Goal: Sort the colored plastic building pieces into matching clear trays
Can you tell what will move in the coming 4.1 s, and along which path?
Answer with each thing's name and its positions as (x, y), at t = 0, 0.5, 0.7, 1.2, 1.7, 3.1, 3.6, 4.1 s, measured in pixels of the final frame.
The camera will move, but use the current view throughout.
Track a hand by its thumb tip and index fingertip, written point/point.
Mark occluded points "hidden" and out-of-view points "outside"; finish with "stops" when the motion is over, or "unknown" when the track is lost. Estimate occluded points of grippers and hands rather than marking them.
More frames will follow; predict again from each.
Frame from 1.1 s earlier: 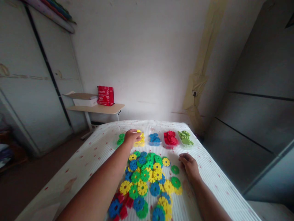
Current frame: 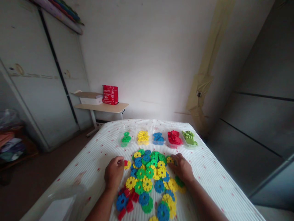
clear plastic tray with white label: (59, 206) (59, 206) (59, 206) (59, 206) (59, 206) (59, 206) (46, 219) hidden
long red building piece: (119, 160) (119, 160) (119, 160) (119, 160) (119, 160) (126, 160) stops
left hand: (122, 160)/(124, 159) (121, 163)/(123, 161) (121, 166)/(123, 162) (120, 179)/(122, 174) (127, 177)/(128, 171) (131, 177)/(131, 166) outside/(64, 202) unknown

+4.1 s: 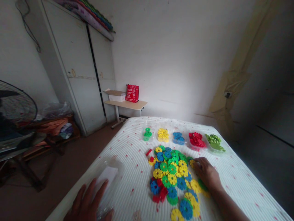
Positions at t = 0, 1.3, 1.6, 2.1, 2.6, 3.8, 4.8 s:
clear plastic tray with white label: hidden (119, 154) (118, 154) (121, 154) (128, 150) (125, 146) (129, 142)
right hand: (195, 163)/(193, 162) (175, 162)/(172, 158) (127, 147)/(132, 139) (126, 146)/(130, 138) (138, 158)/(139, 149) (137, 155)/(135, 151) (204, 162)/(199, 160)

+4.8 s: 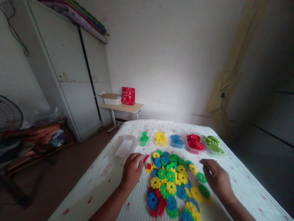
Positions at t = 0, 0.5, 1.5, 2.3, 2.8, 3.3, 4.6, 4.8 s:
long red building piece: (146, 158) (146, 158) (155, 167) (170, 174) (197, 141) hidden hidden hidden
left hand: (139, 161)/(145, 157) (144, 161)/(147, 161) (153, 169)/(156, 167) (169, 177)/(166, 174) (158, 169)/(157, 171) (156, 168)/(155, 169) (147, 194)/(157, 181) (151, 197)/(157, 185)
right hand: (204, 167)/(199, 164) (205, 168)/(202, 166) (186, 174)/(179, 170) (174, 176)/(171, 173) (195, 139)/(193, 140) (195, 136)/(197, 133) (205, 165)/(204, 167) (205, 165)/(203, 167)

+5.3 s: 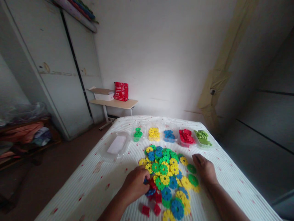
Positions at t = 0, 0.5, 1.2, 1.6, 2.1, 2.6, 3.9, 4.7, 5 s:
red toothed frame piece: (151, 183) (151, 178) (147, 167) (148, 167) (147, 167) (147, 166) (145, 220) (145, 207) (157, 199)
small red block: (158, 198) (158, 198) (163, 181) hidden hidden hidden hidden hidden hidden
left hand: (145, 185)/(148, 182) (145, 177)/(145, 175) (145, 167)/(141, 167) (145, 166)/(141, 167) (145, 165)/(141, 166) (145, 165)/(141, 166) (133, 156)/(133, 157) (137, 158)/(136, 159) (137, 158)/(137, 160)
right hand: (193, 157)/(192, 159) (164, 196)/(161, 197) (165, 185)/(163, 185) (156, 192)/(150, 191) (183, 135)/(183, 135) (189, 127)/(190, 126) (152, 216)/(150, 219) (150, 207)/(151, 207) (164, 188)/(160, 190)

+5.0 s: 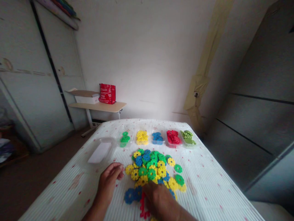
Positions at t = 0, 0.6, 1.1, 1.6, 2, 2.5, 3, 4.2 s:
red toothed frame piece: (144, 207) (140, 219) (178, 140) (181, 134) (175, 132) (178, 131) hidden hidden
left hand: (122, 165)/(122, 167) (123, 165)/(122, 167) (123, 165)/(123, 168) (123, 165)/(123, 168) (122, 165)/(123, 167) (122, 165)/(123, 167) (122, 165)/(123, 168) (130, 167)/(133, 163)
right hand: (151, 193)/(147, 196) (145, 215)/(145, 219) (179, 142)/(178, 143) (184, 135)/(182, 135) (177, 135)/(176, 136) (180, 130)/(180, 132) (186, 136)/(185, 136) (172, 163)/(169, 165)

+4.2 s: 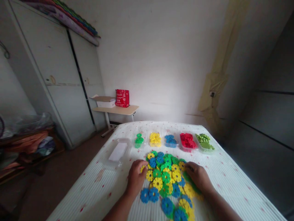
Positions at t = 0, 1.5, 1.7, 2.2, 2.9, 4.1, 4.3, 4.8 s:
left hand: (145, 167)/(148, 164) (157, 169)/(158, 166) (157, 169)/(159, 161) (158, 176)/(160, 163) (161, 174)/(163, 167) (151, 166)/(156, 165) (153, 166)/(156, 168) (150, 175)/(159, 168)

